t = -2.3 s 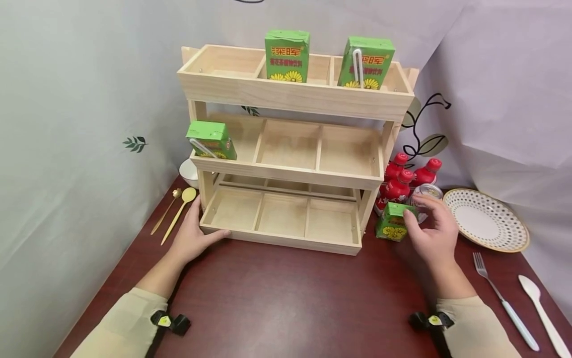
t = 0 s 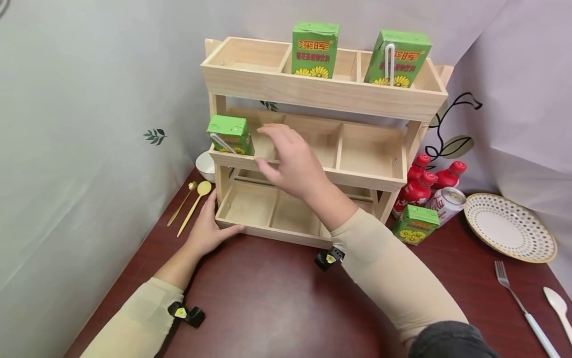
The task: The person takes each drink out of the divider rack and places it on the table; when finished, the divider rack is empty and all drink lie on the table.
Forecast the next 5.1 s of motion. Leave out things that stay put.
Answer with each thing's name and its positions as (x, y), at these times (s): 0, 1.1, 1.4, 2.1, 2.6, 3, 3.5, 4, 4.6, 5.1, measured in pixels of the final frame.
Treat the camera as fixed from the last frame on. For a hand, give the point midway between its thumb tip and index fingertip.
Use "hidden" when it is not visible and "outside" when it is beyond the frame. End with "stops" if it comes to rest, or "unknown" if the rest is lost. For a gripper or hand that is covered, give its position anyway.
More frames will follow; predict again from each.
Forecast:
green drink carton: (231, 135) (236, 133) (241, 132) (325, 161) (363, 204) (394, 240) (423, 262) (449, 263) (461, 242) (462, 238)
right hand: (253, 142) (239, 131) (246, 129) (338, 166) (375, 208) (405, 247) (441, 266) (469, 266) (479, 245) (475, 239)

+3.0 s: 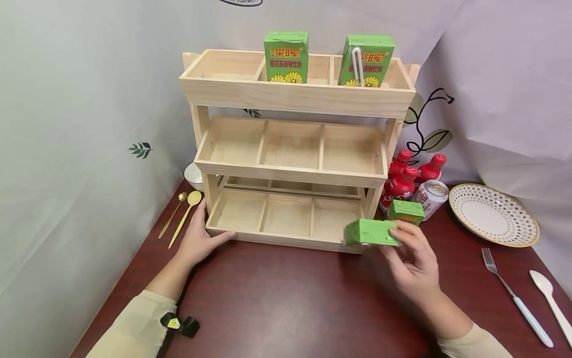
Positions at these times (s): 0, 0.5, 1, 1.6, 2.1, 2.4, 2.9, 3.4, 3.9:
green drink carton: (372, 234) (404, 254) (432, 254) (443, 233) (442, 229) stops
right hand: (386, 240) (424, 257) (454, 256) (463, 234) (458, 228) (468, 225) (480, 165) (474, 76) (414, 42)

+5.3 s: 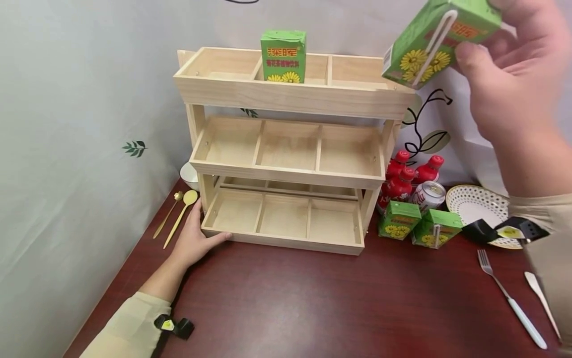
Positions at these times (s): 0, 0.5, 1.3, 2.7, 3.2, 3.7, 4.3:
green drink carton: hidden (457, 88) (416, 214) (401, 251) stops

